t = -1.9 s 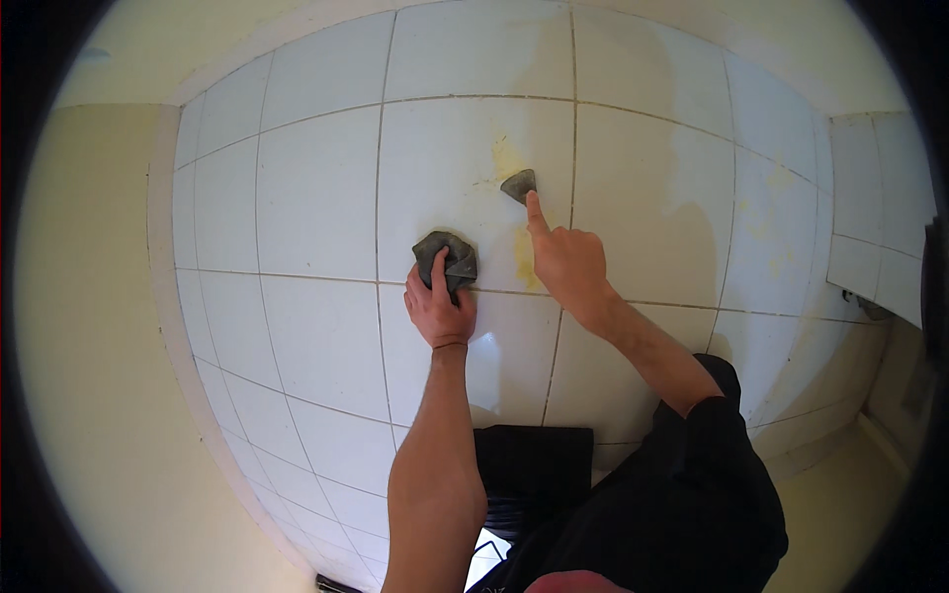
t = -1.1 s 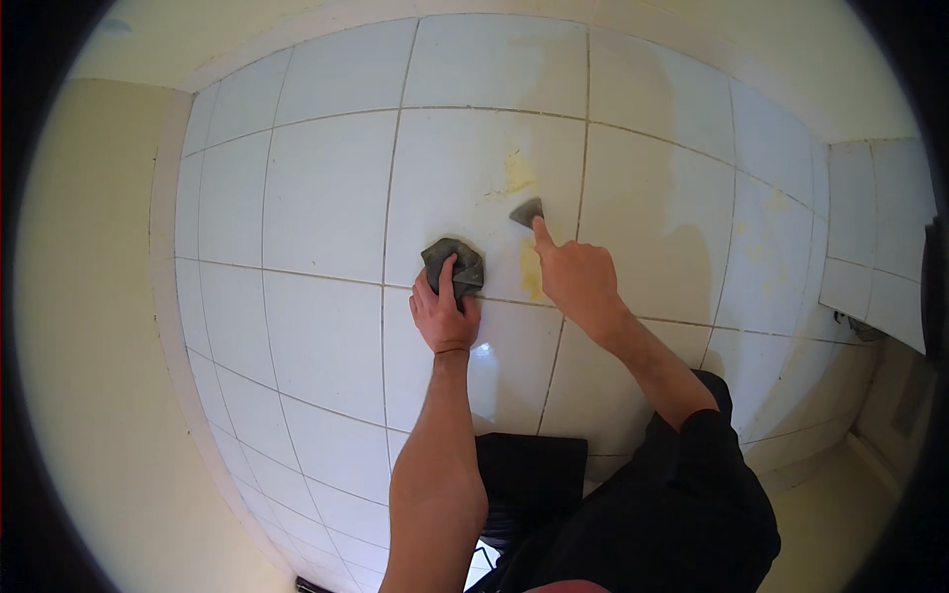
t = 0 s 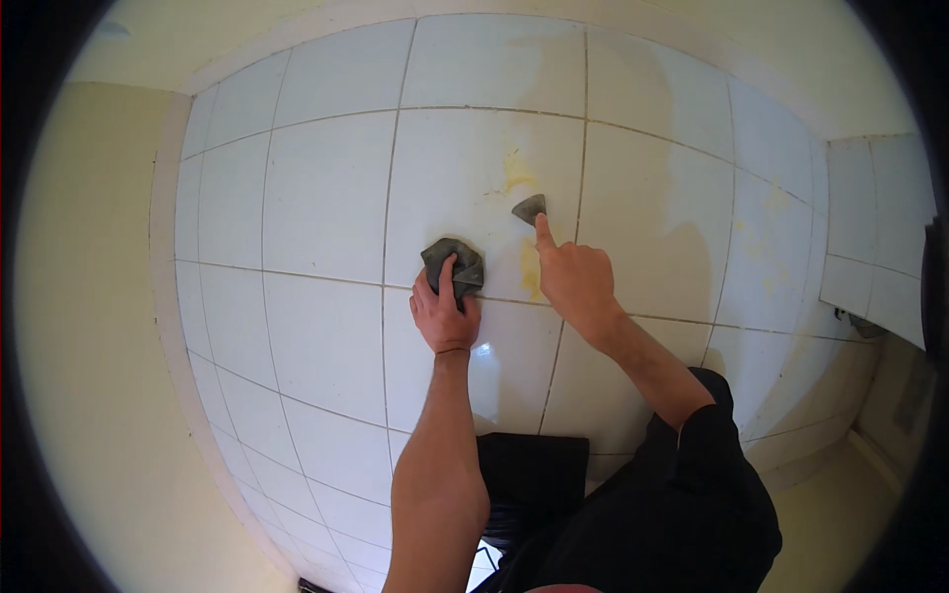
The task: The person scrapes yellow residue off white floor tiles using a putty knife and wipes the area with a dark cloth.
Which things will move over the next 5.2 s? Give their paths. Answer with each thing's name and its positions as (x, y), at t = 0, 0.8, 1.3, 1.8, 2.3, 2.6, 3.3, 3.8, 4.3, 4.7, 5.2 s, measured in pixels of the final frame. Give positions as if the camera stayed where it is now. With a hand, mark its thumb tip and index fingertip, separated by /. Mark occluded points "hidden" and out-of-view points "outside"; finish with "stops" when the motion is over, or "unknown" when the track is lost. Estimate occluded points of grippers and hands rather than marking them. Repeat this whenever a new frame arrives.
metal putty knife: (540, 224) (529, 212) (556, 200) (600, 177) (545, 158) (560, 234) (516, 223) (506, 216) (504, 214) (512, 226) (513, 215)
right hand: (554, 260)/(545, 213) (550, 261)/(538, 211) (571, 222)/(565, 198) (632, 184)/(617, 173) (579, 175)/(570, 159) (575, 254)/(573, 233) (521, 257)/(528, 225) (505, 245)/(520, 210) (505, 250)/(521, 207) (514, 262)/(528, 217) (516, 259)/(531, 212)

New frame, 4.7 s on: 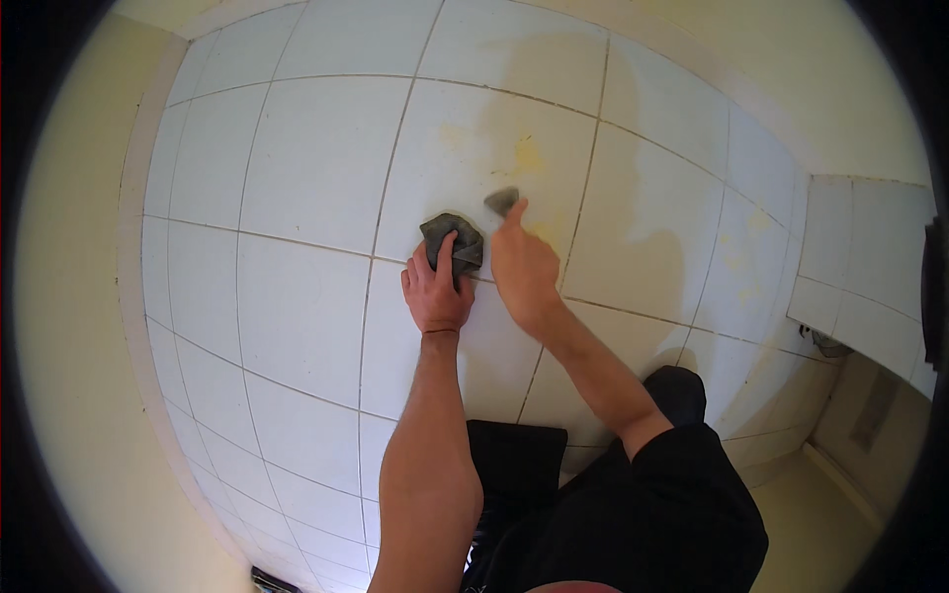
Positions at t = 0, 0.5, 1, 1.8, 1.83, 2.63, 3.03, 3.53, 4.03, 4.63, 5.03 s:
metal putty knife: (510, 212) (513, 201) (521, 214) (552, 249) (550, 255) (598, 201) (559, 248) (567, 246) (587, 230) (611, 224) (598, 153)
right hand: (508, 248)/(526, 205) (510, 245)/(530, 200) (518, 250)/(539, 209) (566, 245)/(560, 239) (565, 245)/(558, 241) (632, 190)/(625, 189) (556, 271)/(541, 260) (556, 252)/(555, 239) (577, 232)/(585, 223) (612, 221)/(610, 224) (626, 210)/(614, 194)

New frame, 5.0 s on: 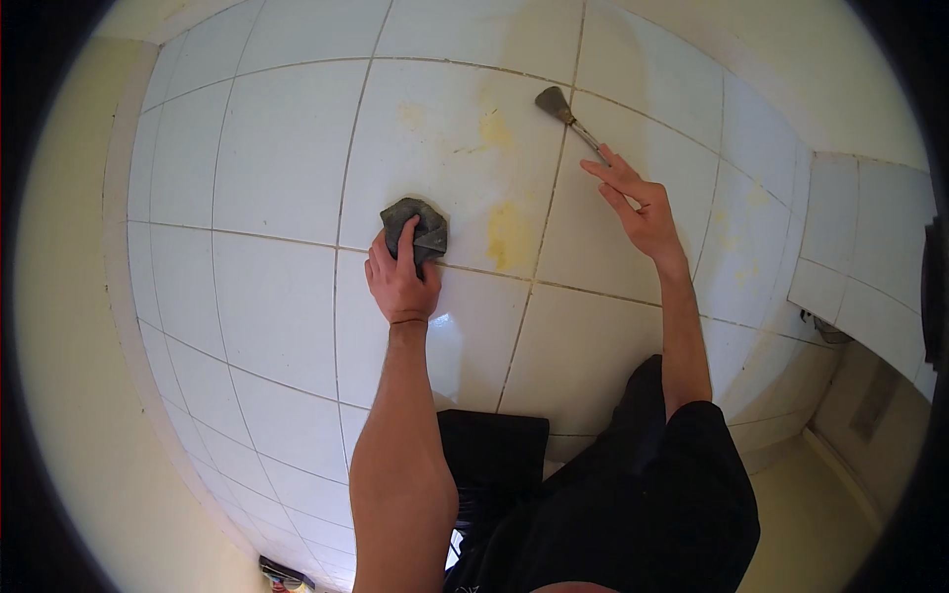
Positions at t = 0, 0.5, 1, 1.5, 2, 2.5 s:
metal putty knife: (574, 125) (594, 131) (588, 141) (577, 142) (569, 126) (564, 152)
right hand: (607, 185)/(592, 168) (615, 173)/(606, 175) (601, 185)/(608, 190) (675, 311)/(621, 263) (591, 170)/(597, 128) (572, 167)/(580, 158)

